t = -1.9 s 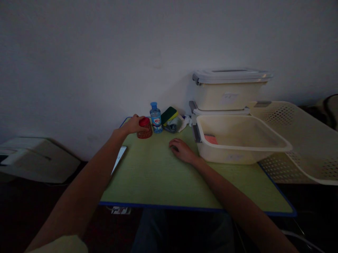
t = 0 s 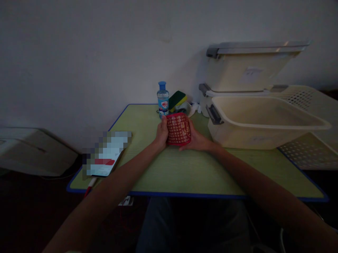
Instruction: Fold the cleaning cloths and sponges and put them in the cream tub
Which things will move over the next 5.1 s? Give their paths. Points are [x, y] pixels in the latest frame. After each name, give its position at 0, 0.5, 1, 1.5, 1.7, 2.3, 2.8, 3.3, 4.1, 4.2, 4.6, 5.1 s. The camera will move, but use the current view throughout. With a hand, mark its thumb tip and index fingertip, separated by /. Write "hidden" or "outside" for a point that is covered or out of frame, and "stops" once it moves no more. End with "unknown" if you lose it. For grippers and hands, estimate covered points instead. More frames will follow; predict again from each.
left hand: [162, 112]/[175, 118] [164, 114]/[181, 122] [164, 113]/[184, 122] [164, 114]/[179, 119] [164, 114]/[174, 118] [160, 114]/[177, 116] [164, 114]/[182, 118] [166, 115]/[182, 119] [169, 117]/[178, 118] [169, 116]/[179, 118] [171, 117]/[178, 117] [173, 119]/[179, 118]
right hand: [178, 151]/[182, 112] [181, 152]/[183, 111] [182, 151]/[184, 114] [180, 149]/[185, 114] [180, 148]/[185, 113] [180, 144]/[185, 114] [179, 148]/[184, 112] [180, 148]/[185, 116] [178, 145]/[189, 109] stops

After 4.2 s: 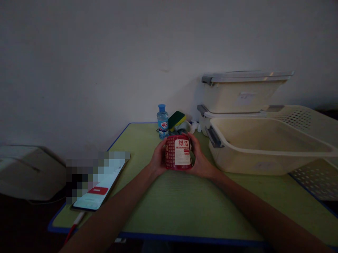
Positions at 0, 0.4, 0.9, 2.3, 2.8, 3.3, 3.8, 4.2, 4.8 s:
red cylindrical canister with white label: [178, 153] [179, 152] [179, 152] [180, 150] [181, 152] [181, 151] [180, 152] [181, 146] [257, 101]
left hand: [168, 138]/[178, 140] [169, 139]/[177, 138] [172, 140]/[177, 140] [170, 136]/[175, 139] [175, 142]/[172, 143] [177, 140]/[173, 143] [175, 140]/[172, 143] [171, 130]/[172, 134] [244, 90]/[240, 89]
right hand: [177, 172]/[187, 133] [179, 168]/[185, 134] [178, 170]/[185, 133] [181, 165]/[185, 133] [182, 152]/[187, 135] [186, 151]/[188, 133] [184, 150]/[187, 135] [180, 147]/[186, 125] [252, 119]/[271, 74]

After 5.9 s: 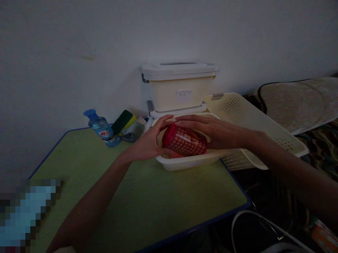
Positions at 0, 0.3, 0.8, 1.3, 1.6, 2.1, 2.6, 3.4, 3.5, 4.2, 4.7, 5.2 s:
red cylindrical canister with white label: [184, 141] [183, 147] [203, 144] [203, 145] [202, 145] [196, 146] [196, 146] [198, 146] [198, 146] [194, 145] [197, 150] [196, 147]
left hand: [176, 154]/[176, 116] [174, 156]/[176, 117] [178, 152]/[176, 142] [177, 151]/[173, 152] [177, 151]/[172, 152] [177, 151]/[173, 152] [177, 151]/[173, 151] stops
right hand: [193, 145]/[173, 124] [187, 155]/[165, 135] [208, 159]/[192, 128] [204, 157]/[196, 135] [203, 156]/[196, 136] [201, 161]/[188, 134] [201, 158]/[187, 134] [202, 157]/[191, 133] [200, 158]/[190, 134] [199, 153]/[186, 133] [202, 161]/[184, 139] [199, 154]/[191, 141]

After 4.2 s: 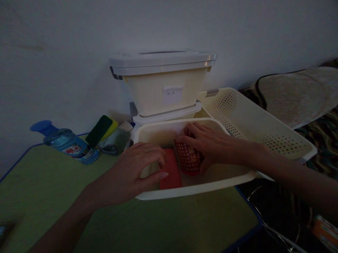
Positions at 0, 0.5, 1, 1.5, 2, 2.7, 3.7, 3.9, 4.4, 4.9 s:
red cylindrical canister with white label: [189, 156] [193, 165] [191, 159] [192, 159] [193, 158] [192, 157] [196, 157] stops
white tub lid with grey handle: [164, 58] [164, 58] [164, 58] [164, 58] [164, 58] [164, 58] [164, 58] [164, 58] [166, 56] [168, 44]
left hand: [167, 170]/[163, 171] [168, 170]/[163, 169] [167, 171]/[165, 169] [167, 170]/[166, 168] [167, 169]/[165, 168] [169, 169]/[165, 167] [140, 66]/[98, 23] [140, 64]/[110, 41] [138, 65]/[127, 58] [128, 45]/[110, 33]
right hand: [195, 165]/[178, 141] [200, 179]/[176, 149] [195, 167]/[185, 151] [198, 173]/[183, 151] [197, 164]/[189, 149] [200, 161]/[185, 144] [216, 36]/[222, 21] [211, 44]/[211, 53] [202, 55]/[207, 61] [208, 39]/[213, 34]

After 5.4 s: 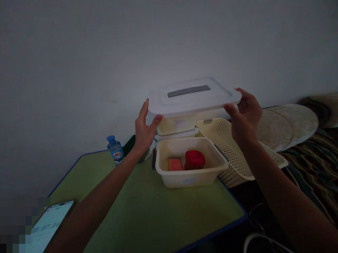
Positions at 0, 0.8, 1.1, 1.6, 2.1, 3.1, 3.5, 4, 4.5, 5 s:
white tub lid with grey handle: [190, 95] [189, 146] [190, 150] [189, 152] [189, 153] [187, 157] stops
left hand: [160, 114]/[151, 97] [165, 168]/[154, 146] [166, 170]/[157, 150] [166, 172]/[157, 152] [166, 173]/[157, 154] [164, 178]/[152, 159] [150, 162]/[146, 152] [160, 155]/[149, 142] [160, 156]/[148, 137] [161, 157]/[150, 136]
right hand: [225, 103]/[233, 88] [219, 163]/[228, 149] [218, 166]/[227, 152] [216, 168]/[225, 156] [216, 168]/[223, 157] [216, 172]/[223, 159] [232, 155]/[228, 148] [212, 153]/[211, 142] [212, 153]/[214, 139] [212, 154]/[213, 144]

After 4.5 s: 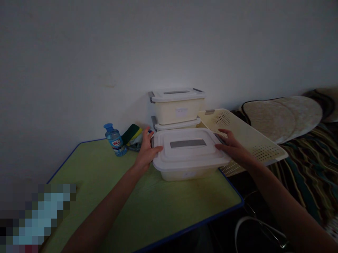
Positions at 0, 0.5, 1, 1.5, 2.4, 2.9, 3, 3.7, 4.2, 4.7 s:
cream lidded storage box with grey latches: [178, 106] [178, 106] [178, 106] [178, 106] [178, 106] [179, 106] [179, 105] [188, 101] [195, 122] [195, 130]
left hand: [161, 146]/[149, 126] [162, 146]/[150, 124] [161, 148]/[151, 124] [161, 149]/[160, 125] [158, 127]/[149, 114] unknown
right hand: [215, 143]/[217, 130] [215, 145]/[216, 134] [216, 145]/[215, 134] [216, 145]/[210, 135] [207, 122]/[206, 115] [190, 115]/[192, 110] [190, 115]/[192, 111] [200, 117]/[206, 108] [211, 140]/[216, 129] [214, 148]/[217, 139]

